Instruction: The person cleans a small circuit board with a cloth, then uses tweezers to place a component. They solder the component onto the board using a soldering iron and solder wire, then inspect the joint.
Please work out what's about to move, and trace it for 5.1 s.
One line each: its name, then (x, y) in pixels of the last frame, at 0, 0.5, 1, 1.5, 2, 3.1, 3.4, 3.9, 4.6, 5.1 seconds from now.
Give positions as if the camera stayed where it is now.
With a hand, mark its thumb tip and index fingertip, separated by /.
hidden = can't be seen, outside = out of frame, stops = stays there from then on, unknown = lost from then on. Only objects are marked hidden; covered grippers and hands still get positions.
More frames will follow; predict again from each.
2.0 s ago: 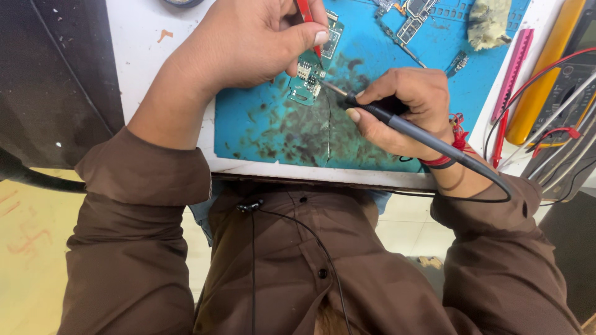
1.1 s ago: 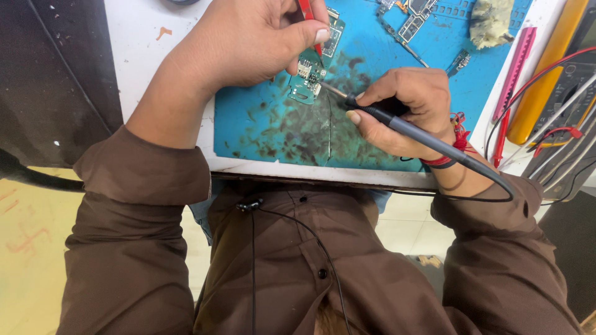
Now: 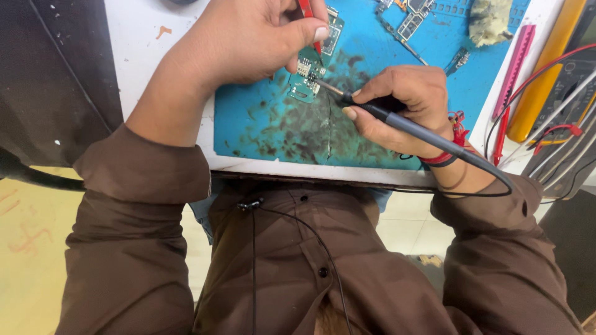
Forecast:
red tweezers: (307, 12) (322, 34) (321, 14) (316, 12) (317, 13) (319, 38) stops
left hand: (322, 31)/(322, 28) (329, 20)/(321, 38) (329, 21)/(331, 24) (325, 26)/(327, 27) (325, 22)/(329, 29) (327, 21)/(321, 40) stops

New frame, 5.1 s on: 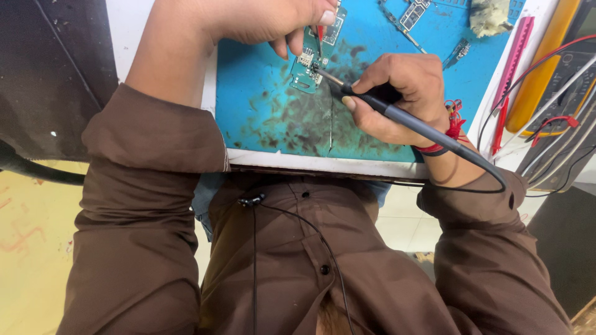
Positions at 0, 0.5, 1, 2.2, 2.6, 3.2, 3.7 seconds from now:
grey and black soldering iron: (399, 114) (397, 115) (394, 115) (418, 100) (429, 104) (449, 97) (450, 91)
red tweezers: (319, 30) (320, 30) (321, 30) (319, 33) (312, 47) (301, 69) (305, 74)
small green circuit board: (317, 50) (317, 50) (317, 50) (317, 50) (317, 50) (317, 50) (318, 84)
left hand: (331, 14)/(323, 33) (330, 13)/(322, 32) (331, 12)/(322, 31) (329, 13)/(322, 30) (307, 21)/(292, 18) (311, 81)/(288, 75) (318, 98)/(315, 49)
right hand: (349, 99)/(365, 89) (347, 100)/(362, 88) (345, 102)/(359, 91) (378, 74)/(377, 51) (390, 64)/(402, 40) (420, 48)/(416, 45) (419, 43)/(420, 47)

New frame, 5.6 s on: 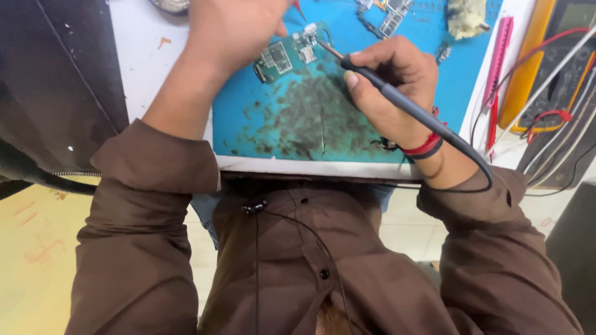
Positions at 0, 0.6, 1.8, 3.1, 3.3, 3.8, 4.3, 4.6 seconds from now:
grey and black soldering iron: (395, 96) (401, 90) (388, 99) (385, 104) stops
red tweezers: (297, 6) (294, 9) outside outside stops
left hand: outside outside (306, 11)/(300, 3) (307, 22)/(301, 14) stops
right hand: (350, 74)/(358, 65) (349, 66)/(366, 64) (337, 76)/(352, 67) (336, 83)/(351, 73) stops

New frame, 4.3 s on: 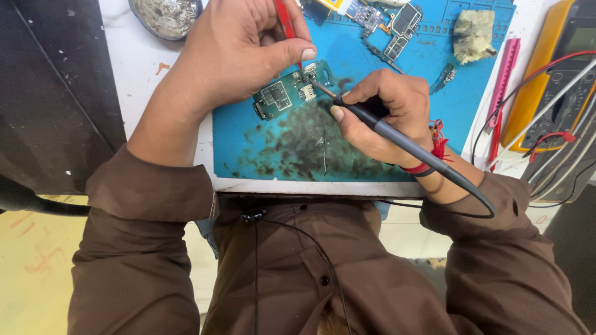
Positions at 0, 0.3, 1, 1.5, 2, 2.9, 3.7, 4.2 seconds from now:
left hand: (311, 49)/(303, 40) (312, 50)/(303, 43) (316, 51)/(304, 44) (312, 62)/(301, 52) (312, 62)/(302, 52) (307, 63)/(300, 53) (307, 51)/(296, 45) (307, 69)/(299, 59)

